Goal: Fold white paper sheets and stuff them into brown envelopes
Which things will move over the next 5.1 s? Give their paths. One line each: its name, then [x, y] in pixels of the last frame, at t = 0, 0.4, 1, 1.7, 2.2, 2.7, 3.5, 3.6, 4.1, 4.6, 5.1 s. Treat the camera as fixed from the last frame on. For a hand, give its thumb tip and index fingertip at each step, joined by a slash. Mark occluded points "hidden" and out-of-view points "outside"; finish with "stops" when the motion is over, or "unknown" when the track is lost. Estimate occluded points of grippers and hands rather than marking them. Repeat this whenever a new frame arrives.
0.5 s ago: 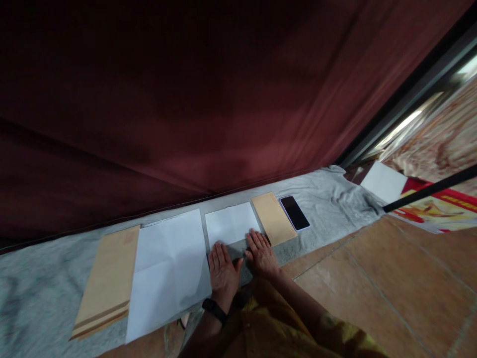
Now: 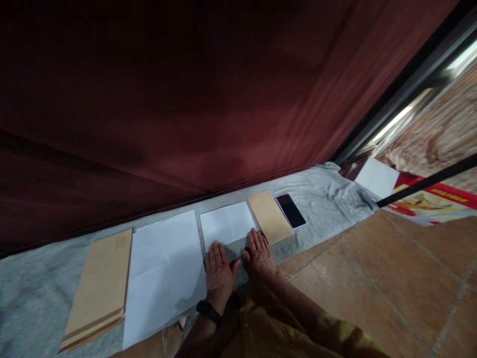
folded white paper sheet: [228, 225] [228, 225] [228, 225] [228, 222] [227, 221] [231, 234] [233, 246] stops
left hand: [236, 259]/[221, 246] [227, 258]/[217, 248] [213, 255]/[220, 242] [219, 245]/[223, 243] [212, 232]/[197, 216] [219, 247]/[213, 239] [222, 261]/[220, 247] [233, 257]/[232, 242] [244, 251]/[242, 233] [234, 248]/[235, 232] [234, 247]/[225, 233]
right hand: [246, 252]/[250, 234] [245, 251]/[246, 234] [234, 247]/[230, 233] [233, 241]/[230, 232] [248, 218]/[242, 215] unknown

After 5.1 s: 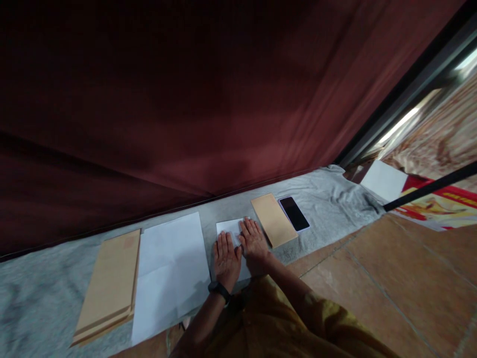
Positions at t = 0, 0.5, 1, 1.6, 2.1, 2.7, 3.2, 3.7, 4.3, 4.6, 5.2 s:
folded white paper sheet: [236, 248] [236, 248] [236, 248] [236, 248] [236, 253] [241, 263] [240, 252] stops
left hand: [238, 249]/[229, 235] [237, 250]/[228, 236] [237, 253]/[226, 238] [227, 268]/[222, 254] [224, 269]/[217, 256] [224, 279]/[217, 263] [224, 269]/[223, 269] [222, 266]/[222, 270] [242, 278]/[244, 262] [248, 285]/[250, 264] [247, 286]/[250, 265]
right hand: [240, 237]/[241, 223] [247, 258]/[245, 241] [256, 277]/[250, 259] [261, 272]/[253, 257] [261, 273]/[252, 259] [263, 264]/[254, 262] [259, 257]/[259, 257] [259, 254]/[257, 242] [259, 253]/[257, 241] [260, 254]/[257, 240] [256, 258]/[250, 245]

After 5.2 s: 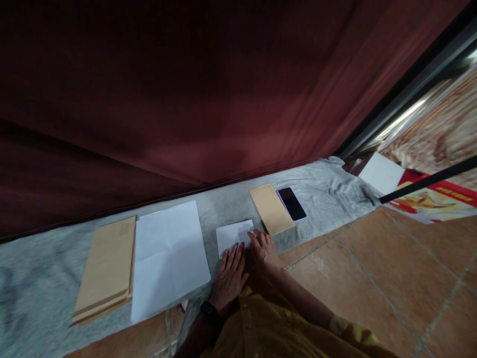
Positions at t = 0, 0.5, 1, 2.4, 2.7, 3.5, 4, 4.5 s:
brown envelope: [107, 261] [107, 261] [107, 261] [107, 261] [108, 265] [99, 259] [138, 262] [182, 264]

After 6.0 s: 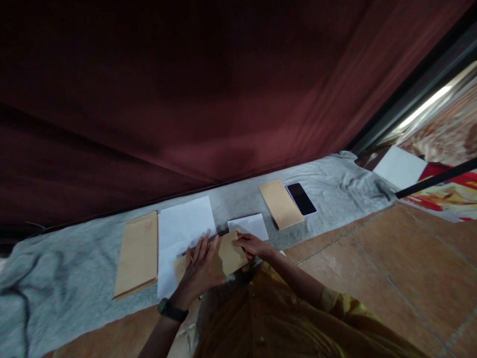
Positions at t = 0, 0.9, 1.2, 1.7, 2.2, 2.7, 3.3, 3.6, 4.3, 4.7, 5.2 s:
brown envelope: [211, 260] [205, 260] [197, 260] [190, 254] [190, 259] stops
left hand: [220, 275]/[216, 240] [216, 269]/[215, 236] [207, 273]/[206, 236] [202, 266]/[200, 232] [230, 258]/[226, 235] [257, 265]/[254, 241] [256, 266]/[255, 242] [254, 267]/[252, 243] [260, 263]/[259, 242] [263, 261]/[264, 244] [264, 260]/[264, 243]
right hand: [235, 244]/[236, 248] [224, 261]/[227, 262] [247, 224]/[243, 220] [240, 242]/[236, 231] [244, 243]/[239, 229] [257, 250]/[250, 236] [258, 256]/[253, 240] [263, 256]/[258, 239] [266, 251]/[261, 238] [262, 245]/[259, 233] [258, 235]/[257, 222]

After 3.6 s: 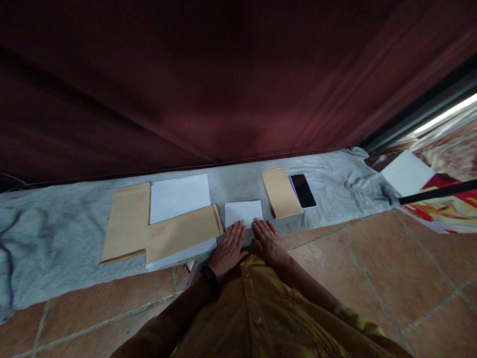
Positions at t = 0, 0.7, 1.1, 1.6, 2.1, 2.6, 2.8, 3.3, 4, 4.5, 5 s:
left hand: [245, 251]/[246, 228] [252, 248]/[253, 228] [255, 246]/[258, 230] [256, 246]/[258, 229] [255, 245]/[256, 234] [253, 245]/[254, 227] [248, 247]/[247, 227] [239, 247]/[236, 228] [247, 245]/[241, 228] [250, 224]/[249, 210] [246, 222]/[248, 207]
right hand: [256, 241]/[252, 225] [259, 238]/[256, 224] [256, 231]/[254, 219] [253, 221]/[254, 208] [253, 217]/[254, 205] [256, 227]/[253, 216] [257, 225]/[254, 214] [261, 226]/[255, 213] [261, 226]/[256, 213] [261, 226]/[256, 213] [252, 223]/[252, 210]

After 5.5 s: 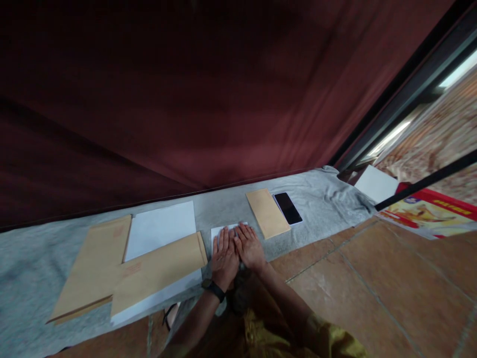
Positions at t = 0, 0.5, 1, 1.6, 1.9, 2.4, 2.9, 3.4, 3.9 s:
left hand: [233, 248]/[234, 231] [232, 256]/[230, 239] [235, 272]/[232, 252] [236, 273]/[230, 252] [245, 274]/[242, 253] [235, 277]/[240, 254] [240, 275]/[237, 252] [242, 279]/[240, 252] [242, 279]/[240, 252]
right hand: [236, 240]/[235, 229] [236, 240]/[236, 227] [234, 243]/[237, 227] [249, 247]/[247, 232] [252, 249]/[248, 235] [246, 267]/[243, 250] [253, 266]/[247, 251] [254, 264]/[248, 251] [250, 250]/[245, 237]

